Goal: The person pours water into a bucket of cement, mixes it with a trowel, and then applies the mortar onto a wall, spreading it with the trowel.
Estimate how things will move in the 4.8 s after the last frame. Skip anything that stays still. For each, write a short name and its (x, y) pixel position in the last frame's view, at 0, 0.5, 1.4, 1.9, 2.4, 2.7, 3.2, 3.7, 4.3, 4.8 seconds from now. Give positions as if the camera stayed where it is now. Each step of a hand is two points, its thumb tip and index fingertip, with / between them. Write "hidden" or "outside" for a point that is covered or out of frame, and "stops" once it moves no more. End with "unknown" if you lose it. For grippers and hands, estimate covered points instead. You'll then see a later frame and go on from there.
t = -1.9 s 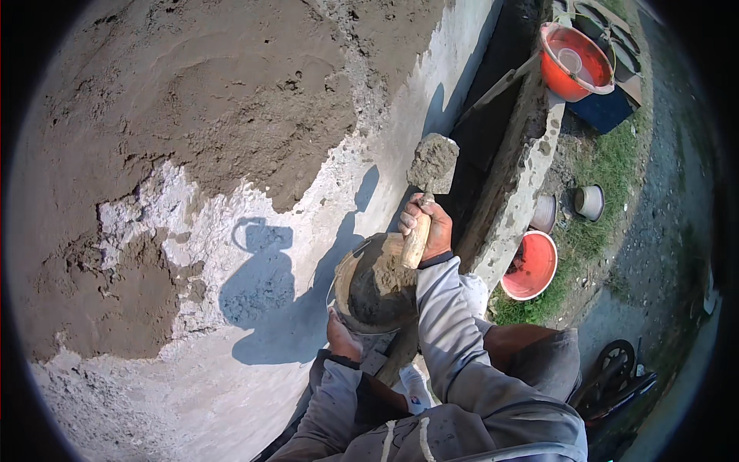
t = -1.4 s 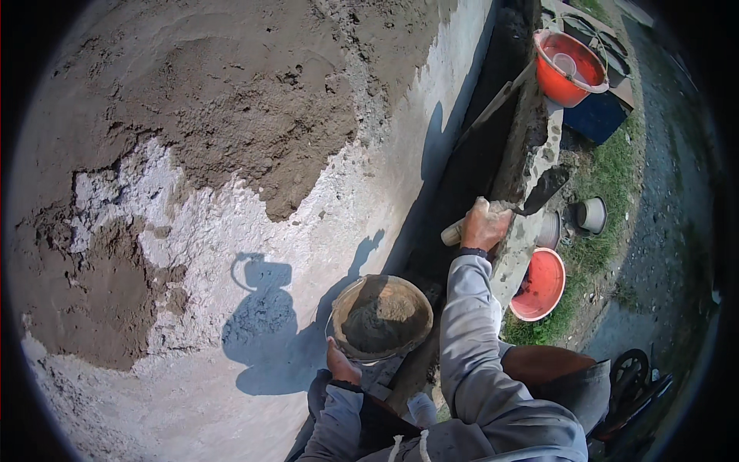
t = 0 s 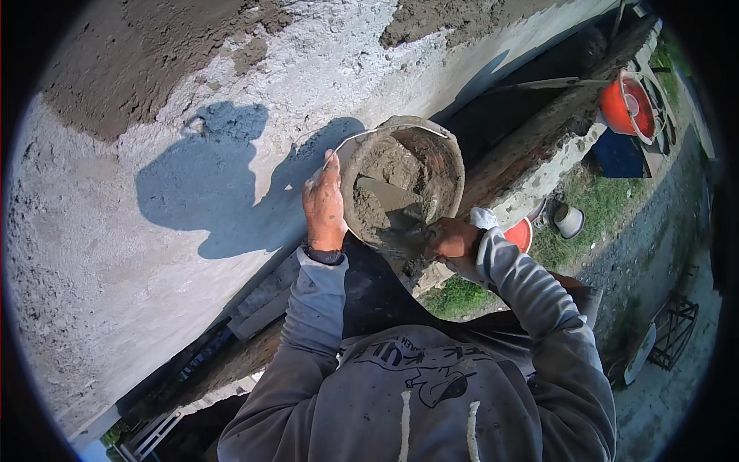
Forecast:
mortar-coated bucket with wire handle: (402, 187) (402, 199) (405, 208) (407, 211) (415, 205) (408, 194) (406, 191) (398, 183) (423, 191) (413, 200)
steel trowel with wooden handle: (406, 217) (432, 180) (415, 223) (407, 225) (427, 219) (506, 226) (575, 273) (563, 242) (436, 202) (422, 229)
left hand: (331, 161)/(334, 153) (332, 181)/(333, 173) (342, 185)/(350, 181) (347, 188)/(353, 181) (349, 185)/(350, 174) (335, 171)/(338, 167) (341, 162)/(349, 163) (330, 158)/(330, 159) (342, 157)/(346, 150) (334, 171)/(339, 162)
right hand: (431, 253)/(433, 248) (461, 219)/(463, 205) (444, 249)/(446, 241) (431, 254)/(434, 253) (446, 253)/(448, 257) (531, 268)/(530, 279) (564, 294)/(559, 303) (532, 266)/(536, 270) (457, 238)/(458, 232) (449, 259)/(454, 248)

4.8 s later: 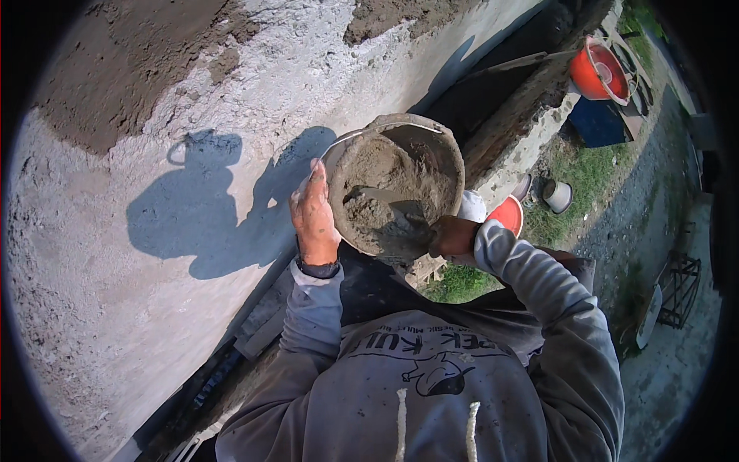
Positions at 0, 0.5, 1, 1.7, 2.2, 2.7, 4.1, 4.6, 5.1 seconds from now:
mortar-coated bucket with wire handle: (394, 187) (388, 175) (427, 134) (462, 108) (384, 192) (503, 105) (399, 178) (474, 151) (577, 47)
steel trowel with wooden handle: (409, 217) (410, 193) (469, 145) (605, 120) outside (562, 148) (643, 152) outside (635, 111)
left hand: (314, 169)/(318, 162) (309, 164)/(322, 168) (330, 108)/(335, 116) (359, 63)/(368, 89) (284, 167)/(296, 195) (394, 2)/(370, 38) (269, 137)/(295, 158) (316, 47)/(345, 87) outside
right hand: (440, 242)/(443, 232) (415, 234)/(418, 240) (474, 201)/(482, 214) (601, 143)/(593, 141) outside (576, 219)/(577, 210) (616, 140)/(613, 144) outside (649, 178)/(655, 169)

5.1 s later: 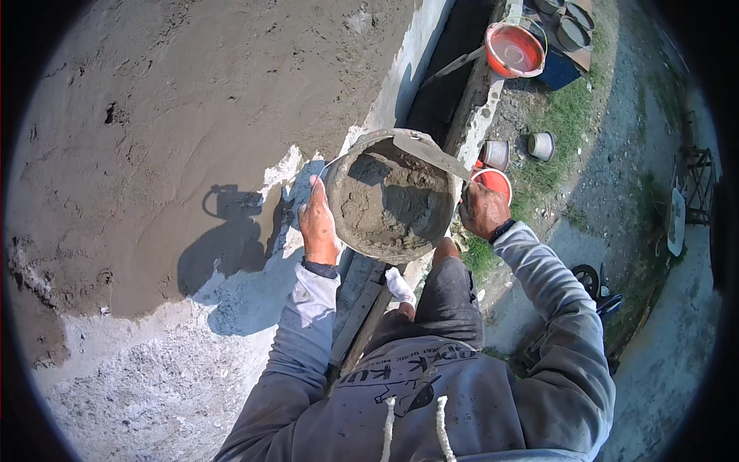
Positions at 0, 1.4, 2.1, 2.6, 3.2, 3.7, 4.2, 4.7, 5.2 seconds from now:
mortar-coated bucket with wire handle: (389, 195) (371, 205) (369, 238) (381, 218) (372, 255) (352, 285) (355, 283) stops
steel trowel with wooden handle: (453, 169) (425, 184) (359, 104) (427, 199) (379, 277) (389, 302) (457, 228) (343, 145) (413, 272)
left hand: (316, 186)/(316, 177) (305, 219)/(314, 216) (316, 249)/(330, 254) (314, 216)/(308, 200) (303, 255)/(300, 239) (284, 287)/(293, 274) (306, 295)/(313, 290) (320, 290)/(332, 297) (304, 289)/(309, 282)
right hand: (465, 201)/(473, 192) (443, 223)/(434, 220) (339, 145)/(351, 134) (462, 232)/(465, 220) (399, 312)/(406, 311) (401, 332)/(405, 336) (446, 252)/(445, 250) (335, 180)/(342, 177) (416, 305)/(423, 298)

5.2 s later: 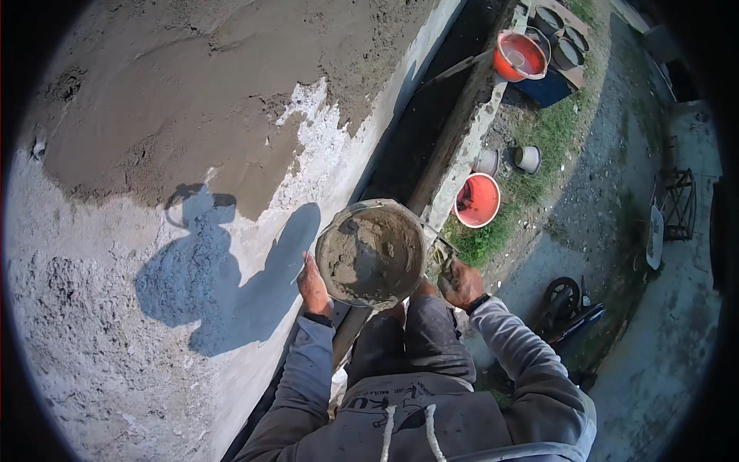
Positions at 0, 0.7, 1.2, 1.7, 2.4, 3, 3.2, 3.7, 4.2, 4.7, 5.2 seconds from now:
mortar-coated bucket with wire handle: (371, 254) (376, 252) (390, 222) (390, 204) (363, 272) (381, 238) (381, 252) (371, 272) (364, 272) (354, 269) (340, 282)
steel trowel with wooden handle: (436, 239) (386, 271) (403, 225) (465, 168) (395, 148) (424, 200) (385, 228) (383, 271) (384, 290) (448, 251) (389, 166)
left hand: (303, 258)/(306, 253) (300, 246)/(298, 231) (311, 219)/(318, 213) (318, 216)/(330, 217) (314, 271)/(329, 281) (319, 226)/(322, 225) (302, 239)/(302, 221) (291, 264)/(292, 242) (281, 273)/(296, 259) (290, 284)/(306, 279) (282, 293)/(296, 287)
right hand: (440, 278)/(447, 271) (407, 304)/(407, 296) (430, 263)/(436, 262) (474, 202)/(473, 203) (373, 175)/(380, 174) (447, 238)/(447, 228) (411, 266)/(413, 262) (412, 300)/(415, 294) (408, 331)/(409, 327) (447, 283)/(445, 285) (366, 203)/(377, 201)

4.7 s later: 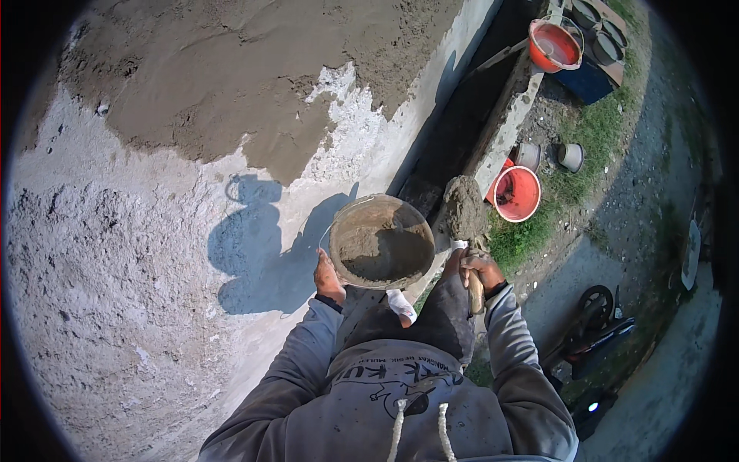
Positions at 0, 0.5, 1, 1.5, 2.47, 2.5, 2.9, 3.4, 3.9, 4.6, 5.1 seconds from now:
mortar-coated bucket with wire handle: (381, 243) (366, 254) (340, 288) (342, 312) (343, 318) (341, 315) (341, 292) (335, 307) (334, 306) (320, 322) (299, 341)
steel trowel with wooden handle: (469, 231) (413, 143) (405, 271) (372, 276) (348, 336) (342, 336) (354, 325) (473, 272) (291, 236) (337, 282) (345, 280)
left hand: (318, 250)/(335, 249) (310, 258)/(325, 255) (265, 280)/(281, 266) (275, 290)/(270, 275) (278, 290)/(272, 282) (277, 292)/(270, 283) (268, 297)/(281, 281) (280, 316)/(295, 312) (279, 311)/(294, 317) (265, 305)/(259, 293) (247, 315)/(235, 313)
right hand: (465, 262)/(464, 264) (391, 177)/(402, 176) (383, 317)/(397, 306) (391, 316)/(396, 304) (359, 362)/(365, 366) (358, 364)/(363, 368) (367, 358)/(366, 355) (438, 284)/(440, 280) (274, 275)/(283, 265) (352, 317)/(357, 304) (369, 317)/(376, 306)

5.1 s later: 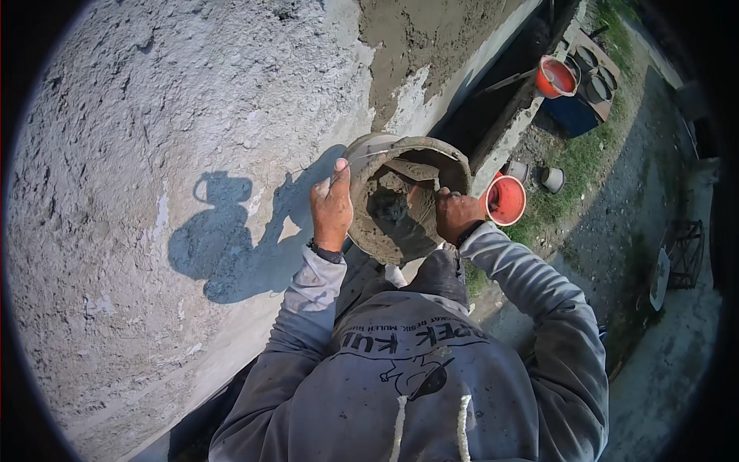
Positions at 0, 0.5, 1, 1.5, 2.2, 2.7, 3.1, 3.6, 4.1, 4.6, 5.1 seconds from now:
mortar-coated bucket with wire handle: (406, 198) (421, 195) (389, 177) (377, 228) (392, 201) (418, 195) (398, 196) (430, 228) (442, 223) (449, 227) (446, 233)
steel trowel with wooden handle: (425, 176) (407, 230) (391, 207) (506, 199) (429, 174) (435, 168) (397, 170) (428, 221) (431, 219) (460, 201) (467, 204)
left hand: (341, 177)/(350, 155) (363, 174)/(386, 148) (325, 179)/(322, 172) (325, 223)/(333, 228) (333, 199)/(343, 201) (356, 171)/(357, 153) (374, 163)/(374, 155) (388, 175)/(388, 170) (446, 174)/(443, 173) (459, 176)/(448, 184) (457, 188)/(452, 184)
right hand: (443, 209)/(447, 204) (410, 258)/(411, 259) (404, 242)/(398, 242) (486, 217)/(484, 219) (409, 207)/(417, 200) (451, 203)/(452, 197) (403, 201)/(404, 194) (439, 242)/(437, 231) (434, 246)/(436, 241) (463, 225)/(468, 224) (466, 229)/(471, 228)

